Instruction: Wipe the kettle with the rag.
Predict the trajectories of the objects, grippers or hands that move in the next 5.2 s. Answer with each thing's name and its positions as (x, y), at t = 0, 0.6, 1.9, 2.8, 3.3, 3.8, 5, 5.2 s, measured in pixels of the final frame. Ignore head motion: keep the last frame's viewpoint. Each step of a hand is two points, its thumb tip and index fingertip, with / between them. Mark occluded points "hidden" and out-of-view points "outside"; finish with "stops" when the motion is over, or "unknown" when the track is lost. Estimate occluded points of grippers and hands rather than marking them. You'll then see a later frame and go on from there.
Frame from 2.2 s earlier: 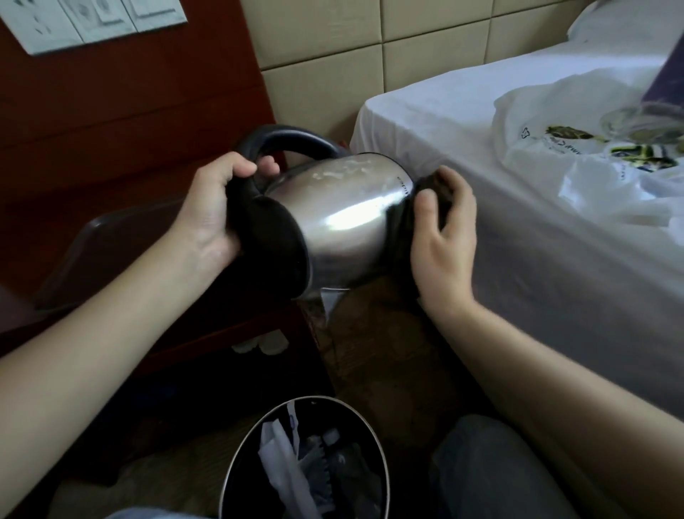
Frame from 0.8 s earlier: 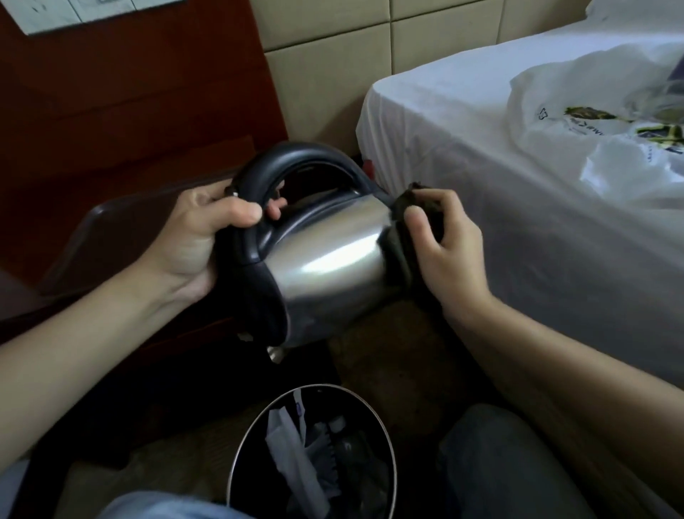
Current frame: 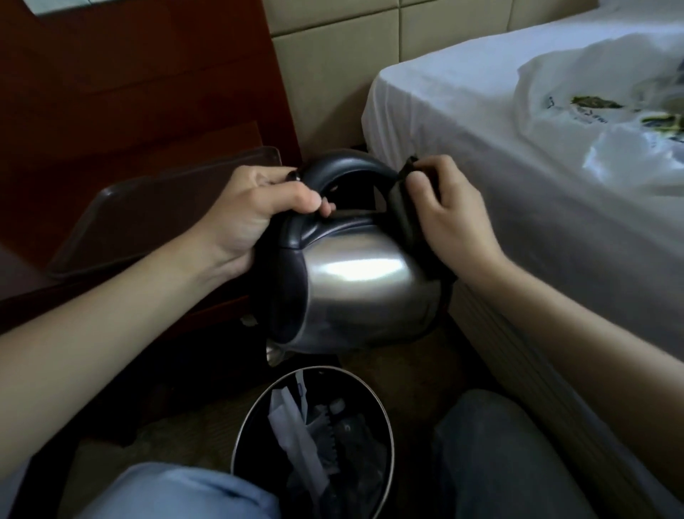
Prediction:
stainless steel kettle with black handle: (353, 273) (363, 226) (143, 194) (85, 80) (74, 63) (33, 101) outside outside
dark green rag: (411, 214) (364, 233) (266, 136) (168, 88) (149, 77) (105, 117) (38, 176) (81, 188)
brown rectangular tray: (160, 219) (160, 219) (160, 219) (160, 219) (174, 199) (67, 212) (38, 194) (38, 194)
left hand: (318, 208)/(328, 208) (341, 167)/(344, 178) (109, 41)/(156, 77) (17, 93)/(50, 101) (107, 219)/(91, 229) outside outside outside
right hand: (410, 173)/(410, 172) (322, 275)/(309, 256) (170, 100)/(184, 97) (126, 44)/(130, 49) (107, 28)/(120, 38) (68, 77)/(79, 85) outside (15, 181)/(32, 176)

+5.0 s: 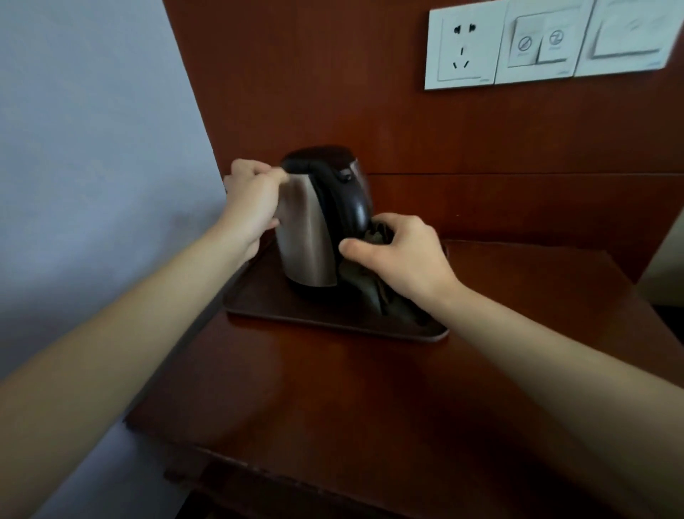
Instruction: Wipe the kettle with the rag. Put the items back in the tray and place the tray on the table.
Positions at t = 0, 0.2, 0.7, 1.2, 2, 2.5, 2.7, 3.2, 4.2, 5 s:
stainless steel kettle with black handle: (321, 223) (325, 226) (302, 221) (294, 217) (288, 209) stops
dark green rag: (379, 289) (416, 318) (454, 328) (500, 305) (509, 306) (549, 314) stops
left hand: (280, 168)/(276, 165) (352, 185)/(307, 190) (287, 230)/(271, 204) (271, 223)/(269, 209) (229, 255)/(227, 244) (543, 465)/(558, 469) outside unknown
right hand: (342, 238)/(353, 231) (356, 288)/(364, 278) (404, 307)/(411, 302) (456, 274)/(457, 262) (505, 328)/(498, 298) outside/(669, 377) outside unknown

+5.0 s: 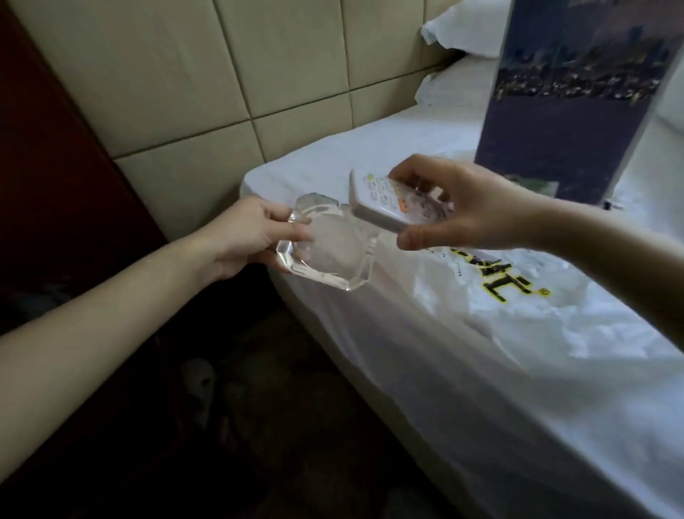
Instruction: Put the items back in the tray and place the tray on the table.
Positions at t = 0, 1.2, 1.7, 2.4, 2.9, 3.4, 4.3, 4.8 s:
white remote control: (398, 203) outside outside outside stops
clear glass ashtray: (328, 243) outside outside outside outside outside outside outside
left hand: (314, 237)/(316, 234) outside outside outside outside outside outside outside
right hand: (384, 245)/(383, 190) outside outside outside outside outside outside outside

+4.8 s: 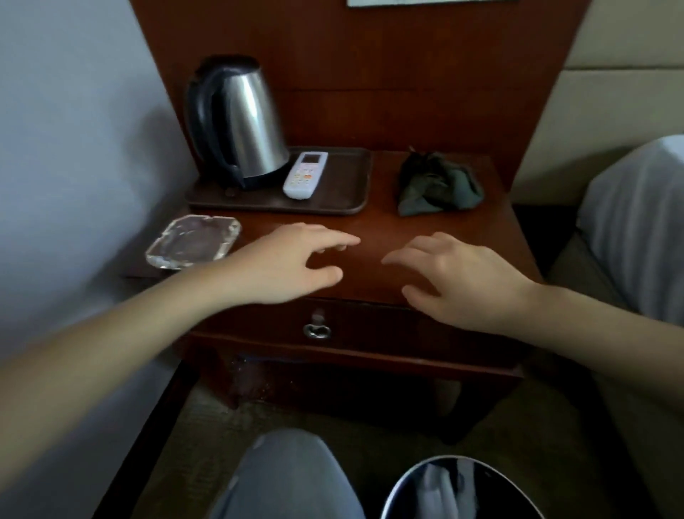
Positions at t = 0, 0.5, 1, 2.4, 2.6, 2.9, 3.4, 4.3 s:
clear box of green tea packets: hidden outside outside hidden outside outside (313, 137) (350, 151)
purple desk calendar with city photo: hidden outside outside outside outside outside (499, 58) (526, 69)
left hand: (343, 270)/(364, 234) outside outside unknown
right hand: (397, 283)/(374, 250) outside unknown

